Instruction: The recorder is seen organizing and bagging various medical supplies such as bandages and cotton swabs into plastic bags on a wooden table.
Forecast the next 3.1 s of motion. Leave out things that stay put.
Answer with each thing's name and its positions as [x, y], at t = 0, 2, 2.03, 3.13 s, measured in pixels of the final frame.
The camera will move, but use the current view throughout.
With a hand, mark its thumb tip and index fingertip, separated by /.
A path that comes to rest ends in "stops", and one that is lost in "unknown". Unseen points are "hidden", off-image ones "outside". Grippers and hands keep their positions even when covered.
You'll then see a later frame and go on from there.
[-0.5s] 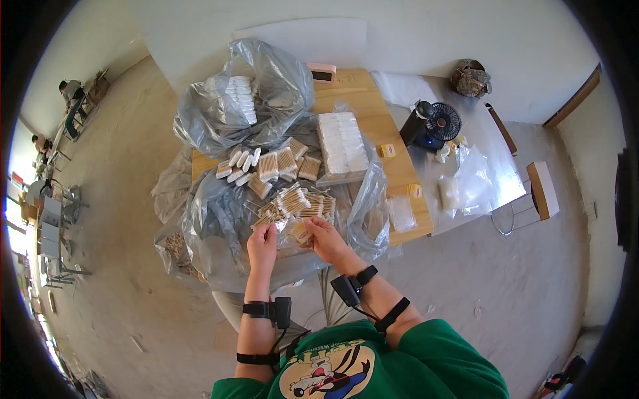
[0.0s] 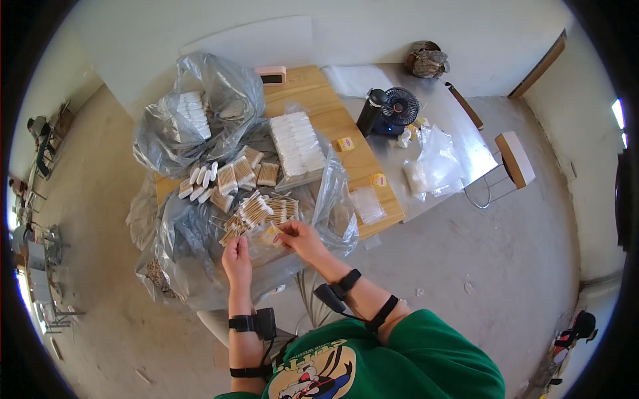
left hand: [242, 237]/[245, 243] [234, 238]/[222, 229] stops
right hand: [280, 234]/[279, 230] [361, 207]/[363, 189] [359, 208]/[359, 189] [242, 172]/[251, 157]

